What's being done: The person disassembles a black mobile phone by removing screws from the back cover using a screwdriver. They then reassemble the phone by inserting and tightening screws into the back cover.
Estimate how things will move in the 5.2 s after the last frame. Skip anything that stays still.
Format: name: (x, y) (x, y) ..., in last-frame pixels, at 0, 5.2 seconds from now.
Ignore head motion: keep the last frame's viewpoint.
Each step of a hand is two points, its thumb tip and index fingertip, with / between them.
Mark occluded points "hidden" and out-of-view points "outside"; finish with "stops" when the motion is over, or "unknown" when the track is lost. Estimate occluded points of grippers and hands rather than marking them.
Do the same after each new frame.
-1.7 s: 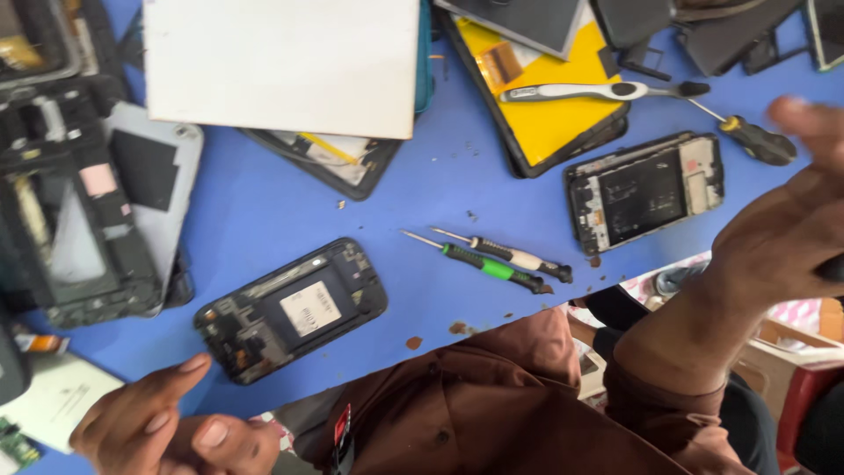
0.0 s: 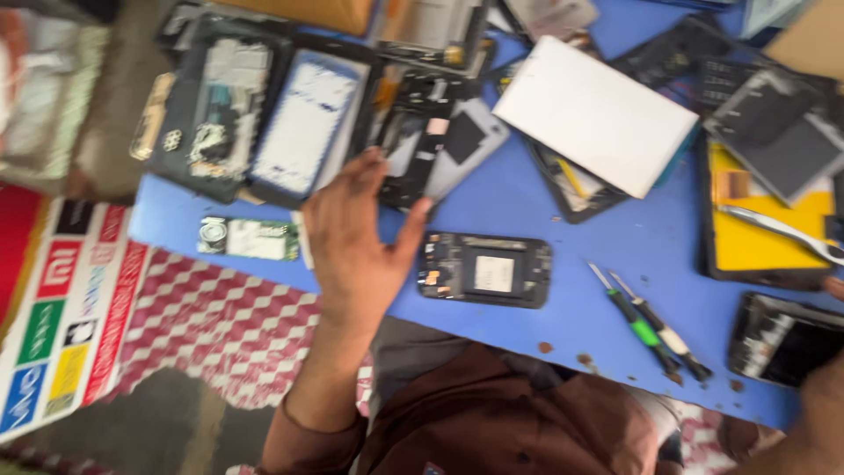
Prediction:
left hand: (428, 198)/(384, 164) (417, 223)/(363, 187)

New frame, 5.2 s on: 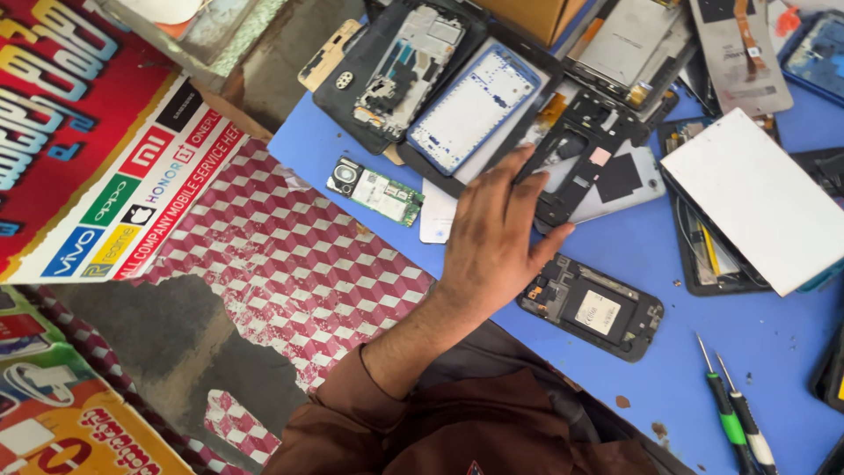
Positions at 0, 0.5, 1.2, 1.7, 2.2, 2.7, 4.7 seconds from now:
left hand: (568, 228)/(539, 175) (565, 228)/(540, 179) (597, 225)/(568, 176) (608, 220)/(582, 179) (596, 215)/(581, 189) (598, 211)/(578, 188) (529, 212)/(519, 190)

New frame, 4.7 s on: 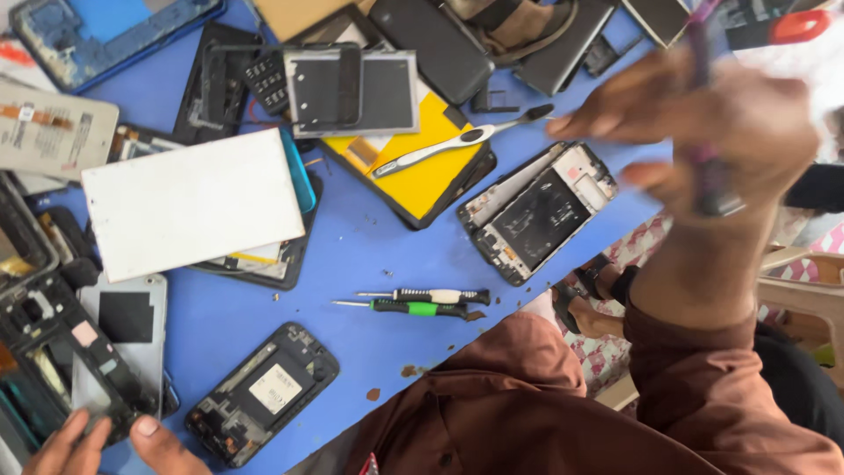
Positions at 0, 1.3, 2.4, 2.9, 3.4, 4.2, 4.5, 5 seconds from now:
black phone back cover frame: hidden hidden (145, 272) (156, 240) (81, 333) (214, 447) (219, 435) (228, 418)
white rectangular panel: (193, 203) (187, 201) (187, 172) (238, 93) (221, 133) (197, 194) (191, 201) (196, 205)
pink and black screwdriver: (705, 106) (526, 257) (301, 220) (355, 172) (320, 175) (264, 180) (254, 192) (259, 204)
left hand: (138, 436)/(108, 435) (214, 283)/(186, 251) (157, 267)/(45, 261) (179, 292)/(133, 264) (65, 371)/(41, 375) (172, 439)/(152, 444) (183, 421)/(161, 431) (265, 445)/(178, 421)
right hand: (629, 192)/(610, 128) (456, 245)/(465, 212) (238, 177)/(205, 180) (295, 113)/(275, 108) unknown

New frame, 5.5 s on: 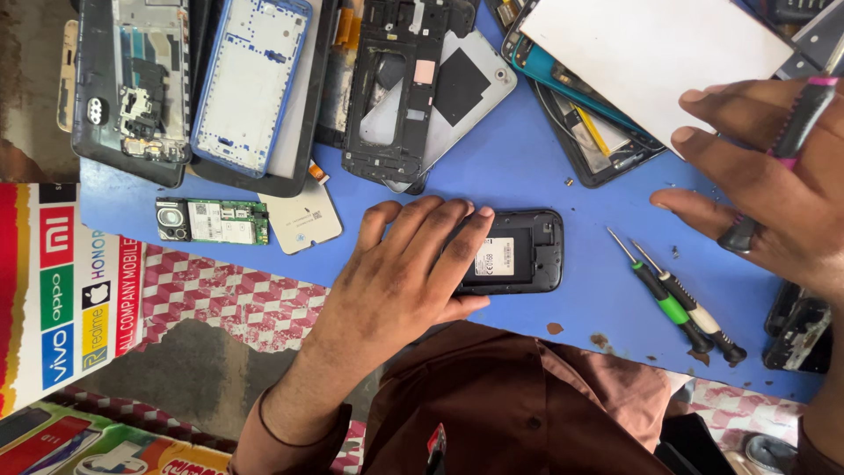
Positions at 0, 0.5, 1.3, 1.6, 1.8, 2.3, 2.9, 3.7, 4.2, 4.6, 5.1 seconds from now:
black mobile phone: (491, 252) (491, 252) (490, 248) (484, 251) (481, 253) (484, 254) (487, 278) (494, 298) (495, 306) (506, 288) (515, 289)
black phone back cover frame: (493, 251) (493, 250) (490, 247) (485, 250) (481, 251) (482, 253) (484, 276) (493, 295) (497, 302) (507, 288) (516, 292)
pink and black screwdriver: (794, 136) (795, 165) (725, 253) (616, 266) (590, 263) (601, 271) (609, 271) (623, 293) (651, 300) (681, 290) (695, 277)
left hand: (485, 311)/(479, 217) (481, 314)/(484, 223) (458, 299)/(441, 228) (449, 302)/(434, 222) (439, 304)/(429, 237) (437, 307)/(418, 255) (440, 289)/(450, 266) (449, 312)/(453, 284) (446, 309)/(444, 280) (447, 324)/(448, 313) (406, 277)/(421, 234)
right hand: (658, 205)/(685, 137) (668, 195)/(679, 152) (630, 294)/(621, 252) (536, 321)/(544, 266) (518, 313)/(528, 262) (525, 299)/(538, 266) (527, 284)/(546, 259) (525, 324)/(550, 282) (584, 310)/(580, 291) (636, 329)/(632, 241) (586, 299)/(635, 259)

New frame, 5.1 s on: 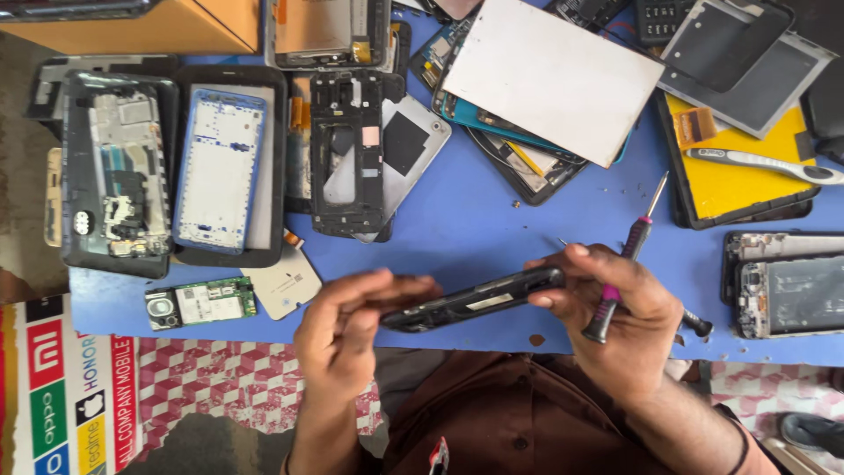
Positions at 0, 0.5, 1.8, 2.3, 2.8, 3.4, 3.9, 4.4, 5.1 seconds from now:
black mobile phone: (475, 301) (479, 315) (455, 330) (452, 316) (462, 296) (461, 293) stops
black phone back cover frame: (475, 303) hidden hidden (452, 318) (462, 296) (461, 293) stops
pink and black screwdriver: (628, 257) (588, 292) (579, 327) (559, 283) (601, 289) (737, 312) (714, 300) outside outside
green and black screwdriver: (629, 291) (629, 291) (629, 291) (629, 291) (629, 291) (629, 291) (622, 284) (734, 212) (786, 193)
white and black screwdriver: (688, 318) (688, 318) (688, 318) (688, 318) (688, 318) (688, 318) (641, 278) (761, 209) (814, 218)
left hand: (370, 310)/(378, 269) (411, 350)/(421, 332) (442, 396)/(424, 346) (416, 314)/(396, 296) (412, 288)/(387, 279) (419, 282)/(387, 273) (410, 276)/(387, 275) (407, 272)/(387, 273) (405, 266)/(388, 267)
right hand: (544, 297)/(572, 252) (526, 366)/(532, 319) (491, 360)/(508, 333) (507, 304)/(505, 286) (559, 324)/(556, 278) (629, 313)/(664, 291) (639, 295)/(652, 290) (751, 225)/(766, 238) (806, 231)/(818, 227)

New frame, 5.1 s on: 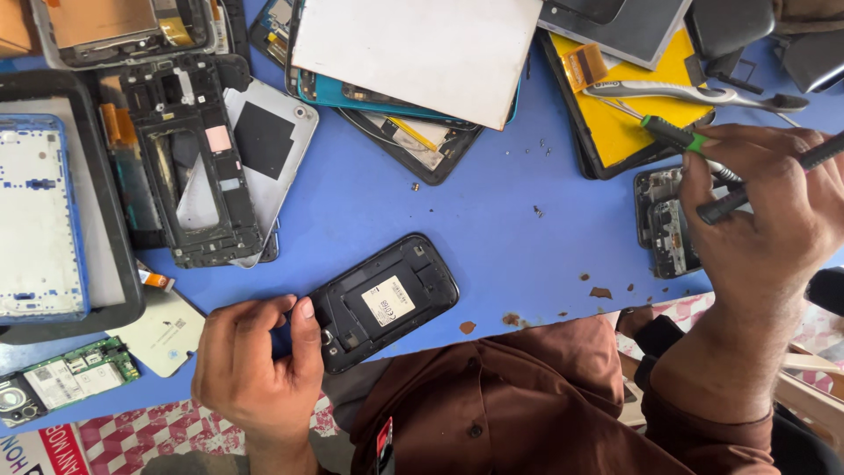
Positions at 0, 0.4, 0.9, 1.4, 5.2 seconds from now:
black mobile phone: (376, 302) (377, 300) (379, 299) (380, 296) (530, 265)
black phone back cover frame: (376, 302) (377, 300) (379, 299) (380, 296) (530, 265)
pink and black screwdriver: (791, 169) (789, 165) (788, 180) (810, 370) (659, 287)
green and black screwdriver: (683, 137) (679, 146) (673, 160) (682, 158) (682, 158)
white and black screwdriver: (712, 161) (688, 142) (684, 142) (702, 153) (702, 153)
left hand: (305, 295)/(285, 301) (302, 293)/(286, 298) (303, 292)/(287, 296) (324, 303)/(290, 287) unknown
right hand: (705, 173)/(716, 170) (690, 179)/(710, 174) (681, 189)/(707, 178) (746, 307)/(753, 232) (618, 271)/(639, 253)

